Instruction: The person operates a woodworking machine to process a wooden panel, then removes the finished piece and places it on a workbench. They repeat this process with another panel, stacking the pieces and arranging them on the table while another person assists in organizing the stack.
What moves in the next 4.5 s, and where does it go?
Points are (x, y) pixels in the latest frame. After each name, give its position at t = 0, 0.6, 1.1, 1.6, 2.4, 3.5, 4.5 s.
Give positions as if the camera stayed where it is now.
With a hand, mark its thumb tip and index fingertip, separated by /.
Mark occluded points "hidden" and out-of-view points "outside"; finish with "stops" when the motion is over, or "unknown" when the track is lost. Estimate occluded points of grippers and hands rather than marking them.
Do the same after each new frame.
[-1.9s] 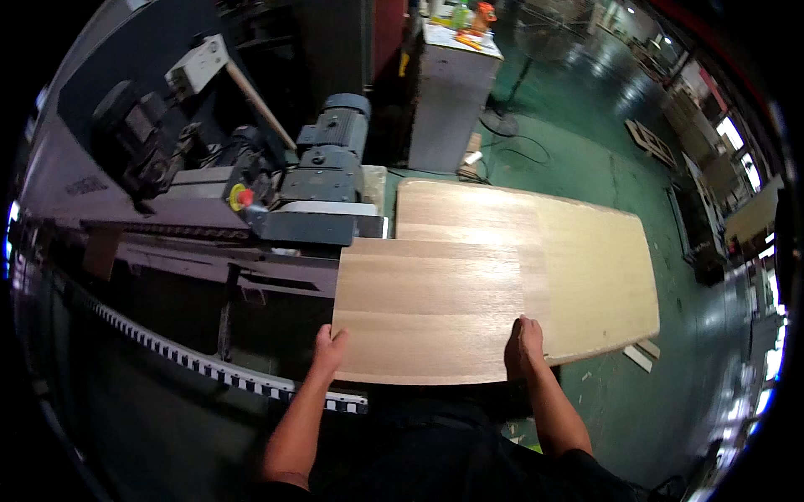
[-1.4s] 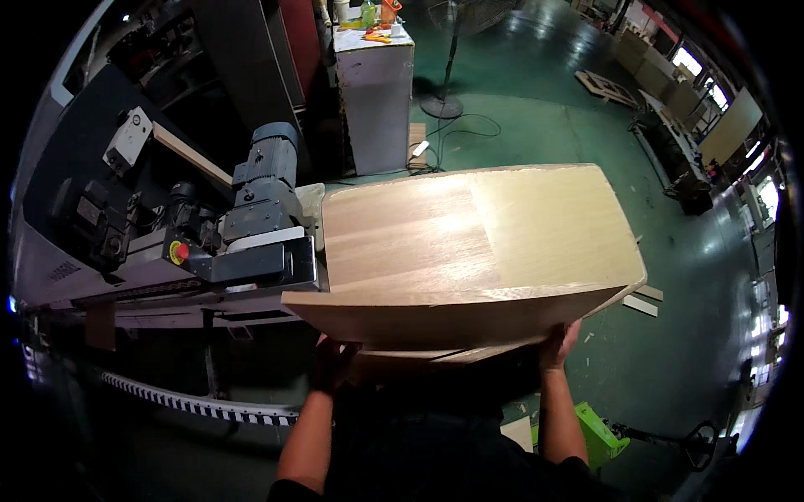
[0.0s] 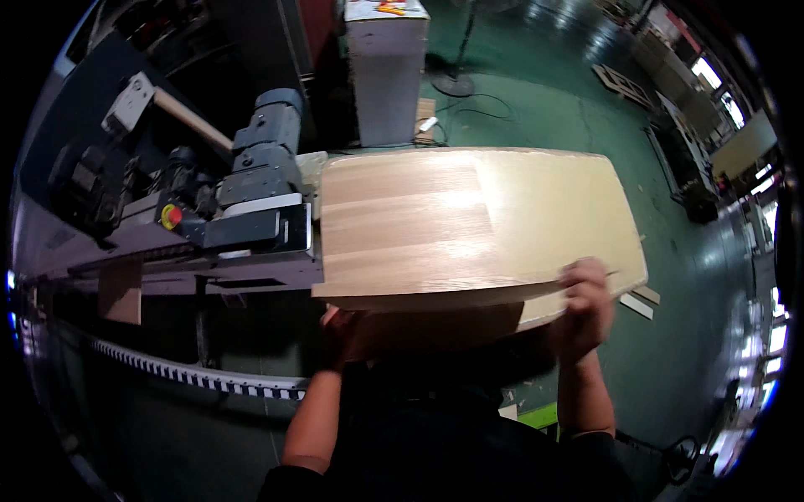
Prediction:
small wood-grain panel: (452, 305) (523, 263) (569, 254) (545, 239) (544, 234) (539, 223) (546, 210)
small wood-grain panel: (121, 292) (121, 292) (121, 292) (121, 292) (121, 292) (121, 292) (195, 290)
left hand: (366, 309)/(357, 299) (428, 292)/(417, 284) (511, 213)/(502, 202) (469, 294)/(466, 281) (526, 276)/(527, 248) (513, 269)/(518, 250) (261, 335)/(252, 334)
right hand: (577, 300)/(573, 292) (601, 262)/(592, 272) (597, 306)/(592, 304) (592, 285)/(601, 281) (579, 266)/(594, 260) (571, 247)/(579, 241) (357, 265)/(367, 255)

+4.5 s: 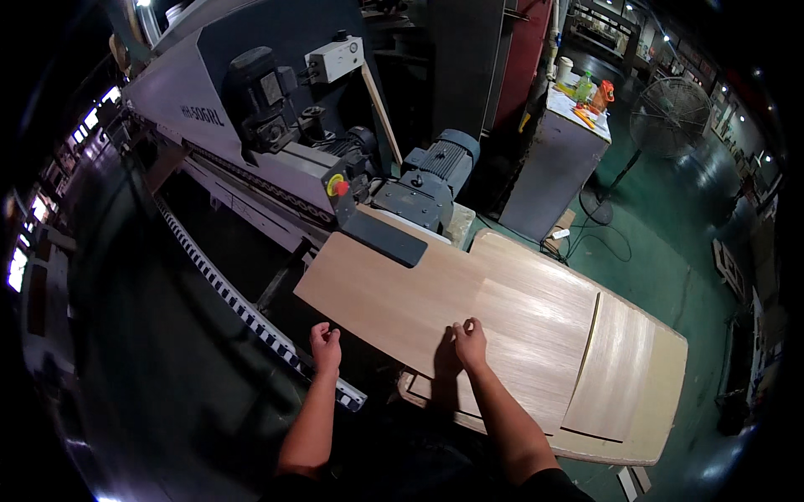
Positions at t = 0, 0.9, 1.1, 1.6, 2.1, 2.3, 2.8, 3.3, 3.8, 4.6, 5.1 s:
small wood-grain panel: (392, 295) (449, 356) (516, 382) (602, 410) (611, 423) (610, 428) (649, 409) (666, 389) (684, 377) (653, 395) (655, 388)
left hand: (337, 329)/(328, 323) (393, 332)/(386, 334) (432, 362)/(419, 356) (489, 376)/(480, 357) (524, 384)/(515, 370) (540, 372)/(535, 364) (489, 363)/(487, 360) (458, 361)/(455, 358) (433, 349)/(428, 330) (437, 314)/(430, 300) (448, 307)/(441, 294)
right hand: (457, 326)/(468, 322) (550, 383)/(545, 388) (585, 411)/(577, 414) (631, 443)/(629, 426) (614, 460)/(607, 454) (603, 482)/(597, 474) (630, 464)/(621, 461) (642, 446)/(639, 453) (635, 404)/(644, 394) (669, 400)/(676, 406) (670, 400)/(677, 407)

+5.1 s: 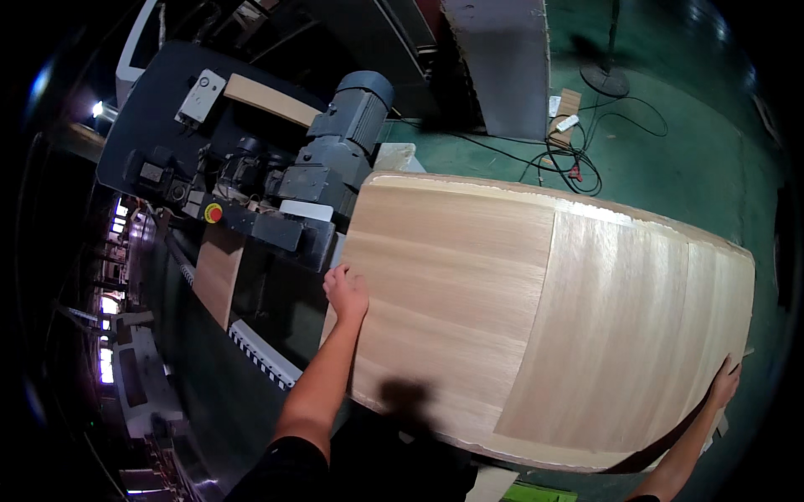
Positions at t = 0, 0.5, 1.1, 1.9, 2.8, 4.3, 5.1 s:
small wood-grain panel: (710, 339) (710, 348) (701, 358) stops
large wood-grain panel: (219, 274) (219, 274) (219, 274) (271, 309) (263, 348) outside outside
wide striped wood panel: (442, 307) (442, 298) (429, 295) stops
left hand: (358, 276)/(346, 265) (365, 275)/(353, 263) (287, 323)/(285, 316) (252, 288)/(248, 279) (291, 319)/(297, 316) (480, 476)/(482, 470) outside
right hand: (731, 357)/(741, 365) (715, 348)/(726, 348) (405, 370)/(406, 367) (358, 358)/(370, 344) (434, 412)/(437, 410) (381, 501)/(378, 495) (372, 482)/(372, 467)

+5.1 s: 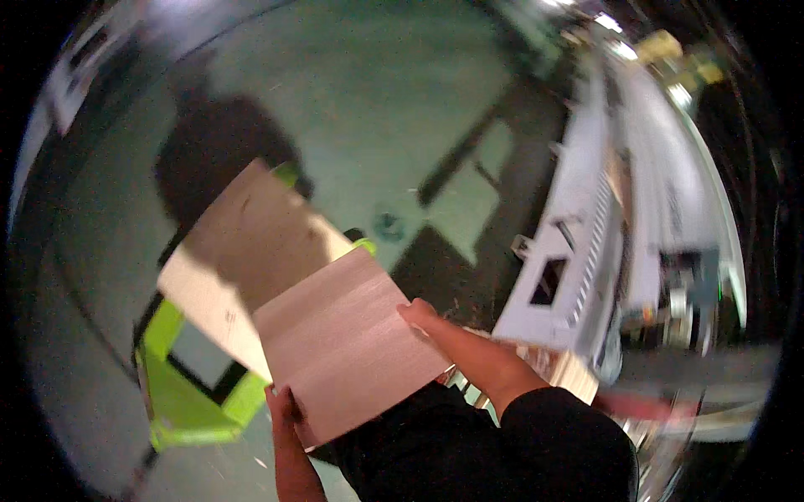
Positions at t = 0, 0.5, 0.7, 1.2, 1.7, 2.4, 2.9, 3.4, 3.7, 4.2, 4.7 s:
large wood-grain panel: (349, 345) (572, 454) (581, 495) outside outside outside (585, 492) stops
large wood-grain panel: (618, 182) (618, 182) (618, 182) (618, 182) (618, 182) (618, 182) (618, 182) (618, 182) (599, 306) (581, 326) (569, 346)
left hand: (288, 386)/(278, 381) (411, 371)/(410, 353) (492, 401)/(496, 388) (501, 489)/(501, 481) outside outside (557, 399)/(553, 400) (585, 297)/(588, 294) (575, 321)/(577, 320) (591, 293)/(596, 285) (583, 289)/(581, 284)
right hand: (398, 307)/(413, 307) (534, 441)/(522, 442) (520, 490)/(508, 489) outside outside outside (510, 457)/(517, 461) (547, 394)/(557, 393) (555, 376)/(556, 375) (552, 374)/(549, 375) (547, 393)/(537, 397)

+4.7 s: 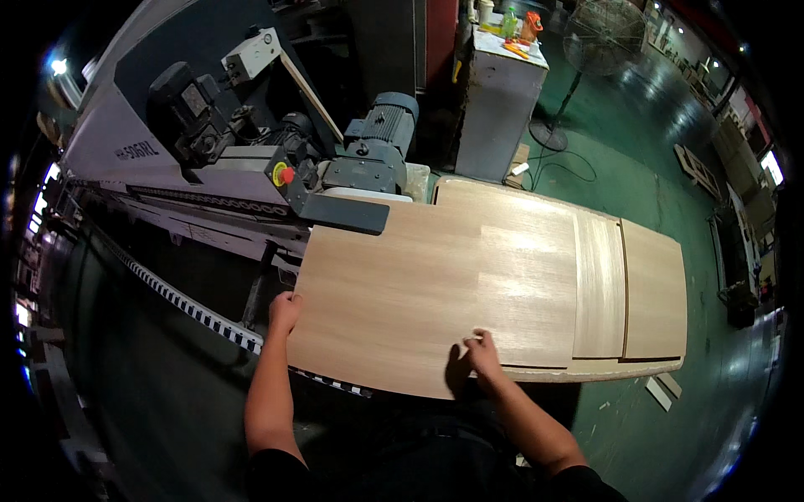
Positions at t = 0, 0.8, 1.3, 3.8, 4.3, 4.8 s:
large wood-grain panel: (387, 301) (540, 249) (519, 288) hidden hidden (544, 241)
left hand: (299, 299)/(293, 295) (448, 302)/(438, 285) (420, 290)/(410, 278) (375, 296)/(368, 286) outside outside
right hand: (466, 340)/(473, 333) (629, 337)/(627, 332) (596, 317)/(602, 303) unknown

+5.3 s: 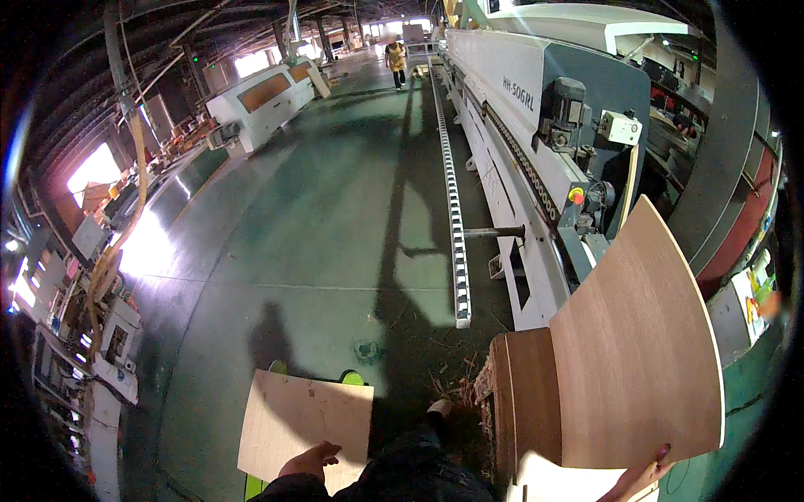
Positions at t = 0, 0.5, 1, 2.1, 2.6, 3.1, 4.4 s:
large wood-grain panel: (638, 358) (635, 343) (613, 301) (620, 354) (614, 359) (556, 396) (654, 358)
left hand: (340, 453)/(337, 456) (393, 418)/(388, 423) (398, 386)/(395, 390) (405, 437)/(396, 438) (398, 442)/(387, 444) (435, 409)/(444, 412) (449, 419)/(454, 418)
right hand: (668, 445)/(669, 440) (671, 444)/(674, 435) (687, 379)/(692, 365) (643, 462)/(652, 450) (626, 463)/(630, 453) (557, 478)/(571, 476) (695, 414)/(690, 412)

